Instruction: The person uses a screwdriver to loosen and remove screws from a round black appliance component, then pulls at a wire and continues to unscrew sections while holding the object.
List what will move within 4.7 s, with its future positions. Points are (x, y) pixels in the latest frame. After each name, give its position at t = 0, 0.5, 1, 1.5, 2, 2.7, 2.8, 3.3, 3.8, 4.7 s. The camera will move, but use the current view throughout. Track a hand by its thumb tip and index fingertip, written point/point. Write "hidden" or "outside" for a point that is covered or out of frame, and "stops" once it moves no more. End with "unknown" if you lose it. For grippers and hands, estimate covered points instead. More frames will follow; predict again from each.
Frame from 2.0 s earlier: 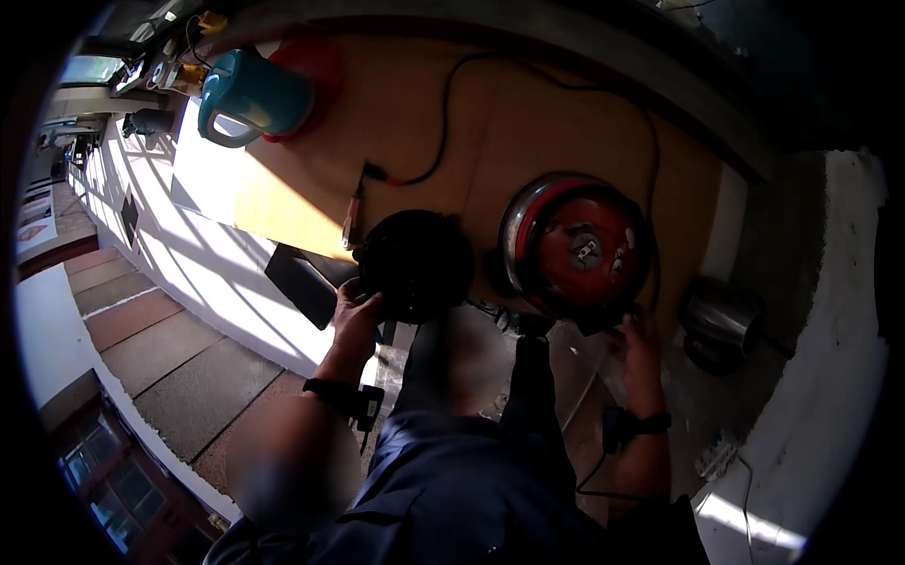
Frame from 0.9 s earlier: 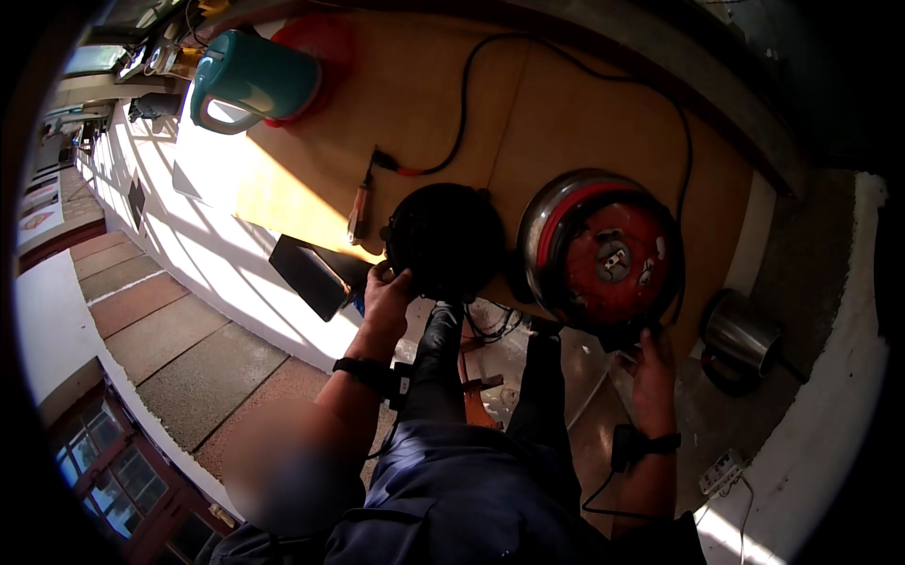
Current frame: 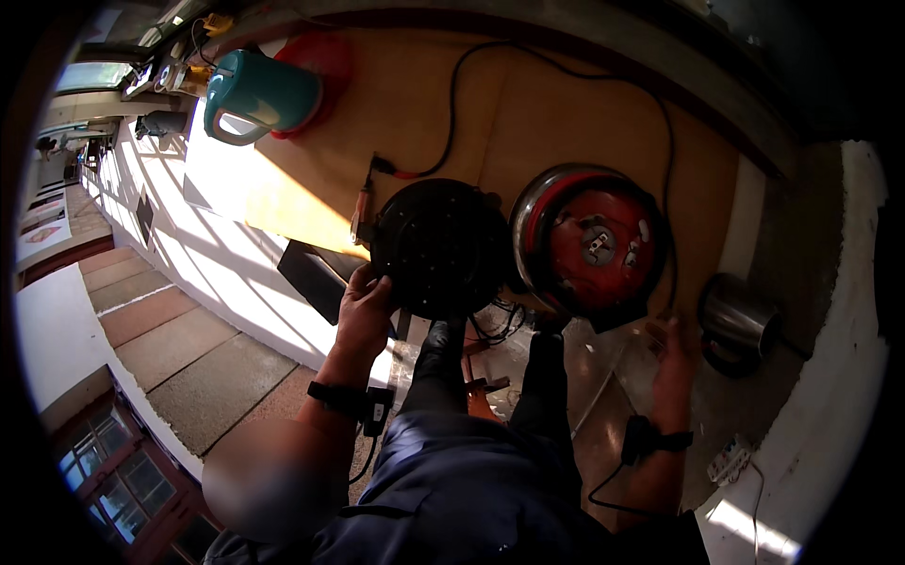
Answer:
round black base cover: (441, 249) (495, 277) (556, 298) (581, 253) (580, 255) (577, 256) (576, 254) (574, 257) (565, 254) (567, 253)
left hand: (386, 276)/(386, 260) (435, 297)/(436, 273) (500, 304)/(500, 284) (533, 256)/(521, 244) (534, 272)/(519, 272) (535, 283)/(515, 268) (532, 281)/(512, 263) (517, 260)/(516, 232) (509, 254)/(510, 231) (506, 252)/(505, 228)
right hand: (673, 320)/(672, 310) (616, 325)/(619, 296) (623, 328)/(629, 305) (654, 254)/(661, 234) (649, 239)/(660, 216) (643, 236)/(654, 212) (642, 235)/(654, 212) (645, 303)/(658, 285) (637, 299)/(645, 284) (634, 303)/(645, 285)

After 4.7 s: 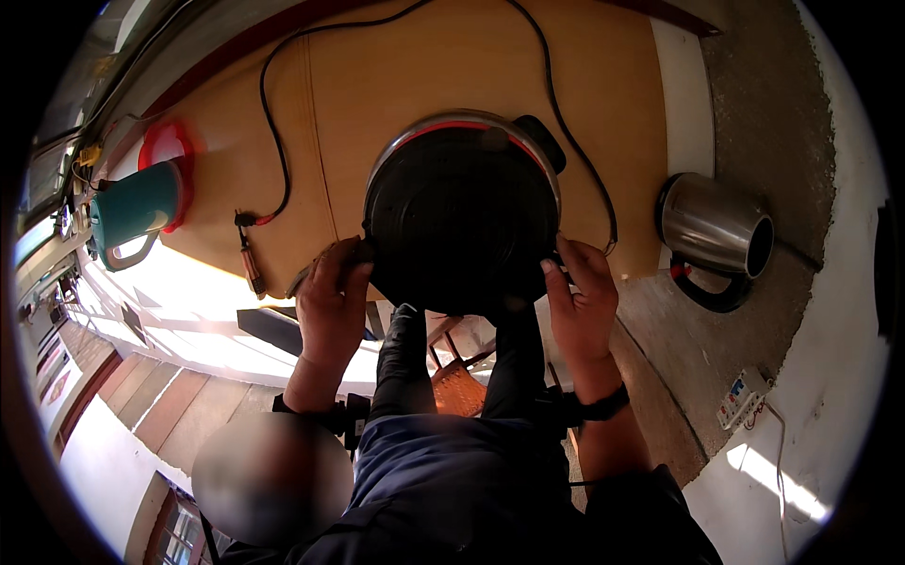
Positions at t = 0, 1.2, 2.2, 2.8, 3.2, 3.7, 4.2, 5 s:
round black base cover: (461, 222) (463, 222) (454, 227) (434, 234) (464, 225) stops
rusty pliers: (298, 280) (298, 280) (298, 280) (298, 280) (298, 280) (313, 267) (322, 270) (419, 415)
left hand: (362, 268)/(352, 243) (372, 268)/(361, 240) (388, 262)/(376, 240) (379, 266)/(365, 243) (315, 312)/(305, 305) (328, 286)/(311, 264) (336, 296)/(319, 276) (423, 435)/(423, 415)
right hand: (546, 265)/(556, 237) (557, 266)/(562, 243) (575, 257)/(578, 229) (585, 252)/(592, 224) (606, 253)/(613, 226) (607, 272)/(606, 250) (605, 295)/(596, 278) (449, 404)/(442, 394)

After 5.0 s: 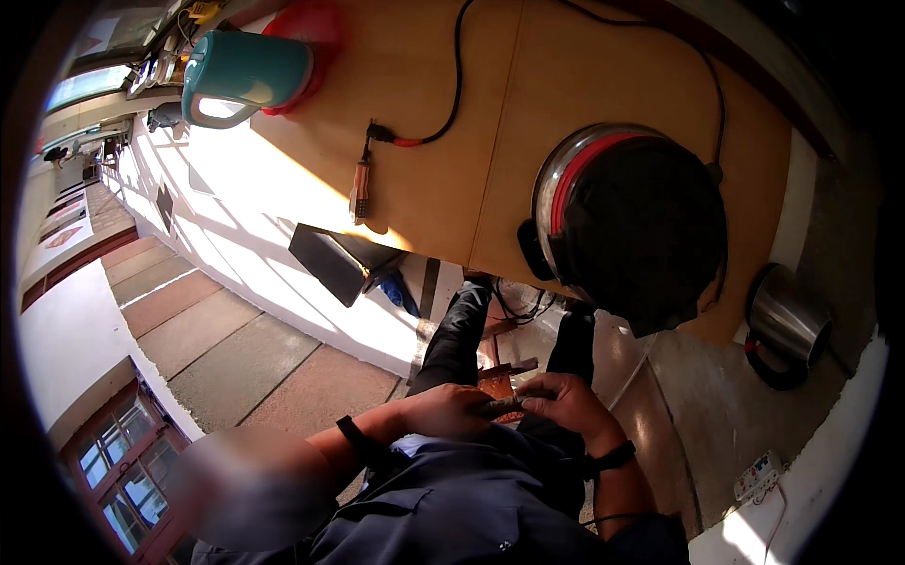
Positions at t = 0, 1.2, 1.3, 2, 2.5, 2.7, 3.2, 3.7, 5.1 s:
round black base cover: (642, 233) (642, 233) (642, 233) (642, 233) (642, 233) (633, 228) (640, 233) (648, 228) (529, 169)
red and steel electric pot: (566, 172) (566, 172) (566, 172) (566, 172) (566, 172) (566, 172) (565, 176) (566, 181) (601, 154)
rusty pliers: (502, 407) (416, 205) (417, 206) (430, 214) stops
left hand: (484, 429)/(487, 409) (405, 238)/(393, 212) (406, 239)/(393, 213) (435, 265)/(421, 234) (512, 269)/(520, 253) (525, 268)/(531, 253) (524, 255)/(510, 245) (525, 249)/(514, 243) (383, 180)/(386, 166)
right hand: (523, 405)/(517, 392) (683, 265)/(689, 250) (681, 261)/(687, 245) (678, 253)/(682, 250) (734, 231)/(726, 218) (709, 224)/(697, 216) (717, 218)/(714, 215) (714, 217)/(702, 214) (638, 175)/(635, 194)

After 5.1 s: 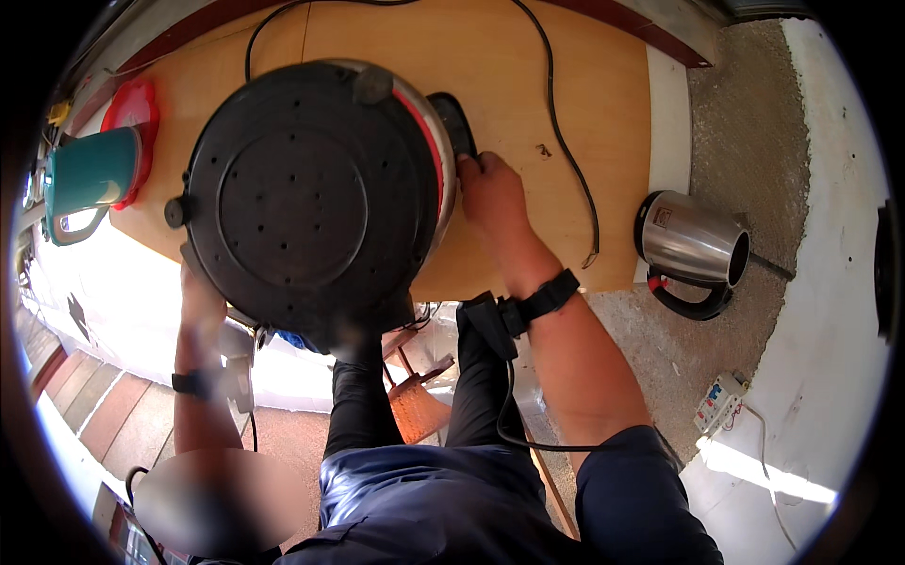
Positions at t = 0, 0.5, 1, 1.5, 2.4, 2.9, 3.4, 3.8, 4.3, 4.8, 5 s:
round black base cover: (308, 201) (371, 278) (421, 244) stops
red and steel electric pot: (431, 141) (398, 163) (426, 142) (424, 149) (411, 242) stops
small dark screws: (543, 150) (543, 150) (543, 150) (543, 150) (543, 151) (586, 160) hidden hidden hidden hidden hidden
left hand: (218, 245)/(221, 228) (248, 282)/(264, 268) (303, 259)/(300, 249) (283, 254)/(301, 242) (309, 265)/(309, 257) (311, 264)/(308, 256) (298, 307)/(299, 303) (326, 398)/(323, 397) (386, 407)/(381, 397) (394, 389)/(389, 381) (384, 376)/(379, 369)
right hand: (461, 154)/(468, 174) (490, 227)/(493, 243) (519, 217)/(522, 230) (536, 206)/(543, 216) (541, 172)/(551, 164) (595, 155)/(586, 149) (553, 143)/(559, 139) (591, 288)/(588, 285) (450, 377)/(447, 374) (439, 340)/(438, 339) (432, 332)/(428, 333)

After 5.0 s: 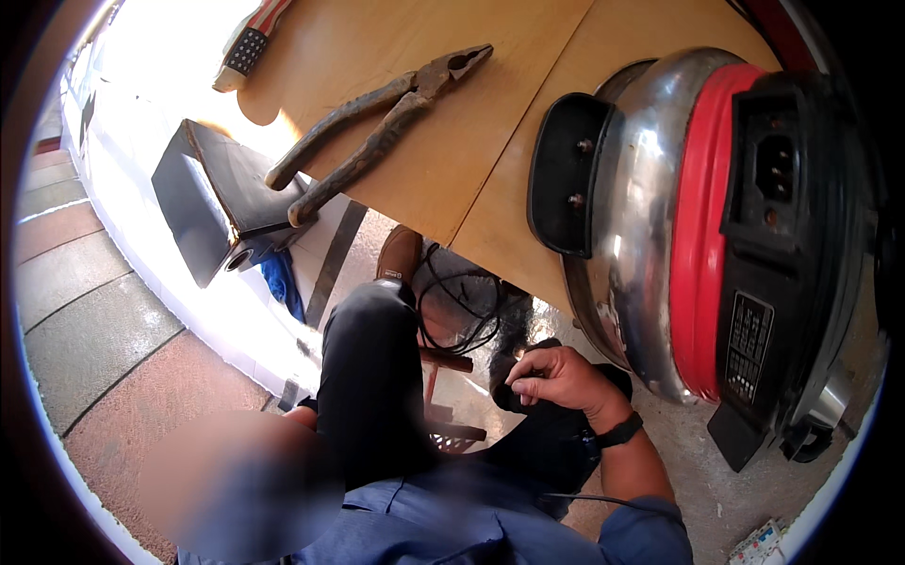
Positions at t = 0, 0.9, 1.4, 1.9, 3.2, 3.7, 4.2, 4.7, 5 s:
flag-pattern screwdriver: (250, 45) (250, 45) (250, 45) (227, 4) (447, 506) (443, 487) (463, 533) hidden hidden
small dark screws: hidden hidden (744, 424) (688, 428) (608, 465) (603, 457) (613, 443) hidden hidden
left hand: (368, 392)/(364, 379) (220, 297)/(224, 271) (241, 104)/(220, 62) (184, 48)/(183, 28) (308, 488)/(303, 430) (316, 468)/(315, 404) (373, 525)/(326, 464) unknown
right hand: (516, 385)/(509, 383) (614, 456)/(617, 449) (748, 429)/(748, 415) (701, 431)/(692, 420) (628, 471)/(621, 461) (616, 465)/(617, 454) (629, 454)/(626, 432) (640, 373)/(586, 370) (575, 325)/(533, 332)

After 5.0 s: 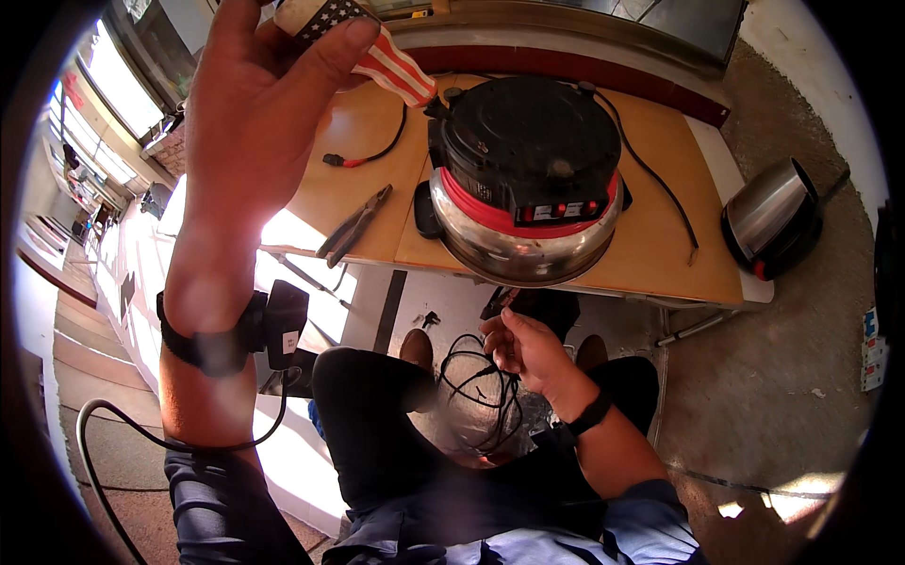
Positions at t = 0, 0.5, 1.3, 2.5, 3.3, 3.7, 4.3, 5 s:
flag-pattern screwdriver: (385, 64) (403, 71) (465, 75) (472, 65) stops
left hand: (350, 32)/outside (388, 34)/outside (483, 5)/outside outside outside outside outside outside

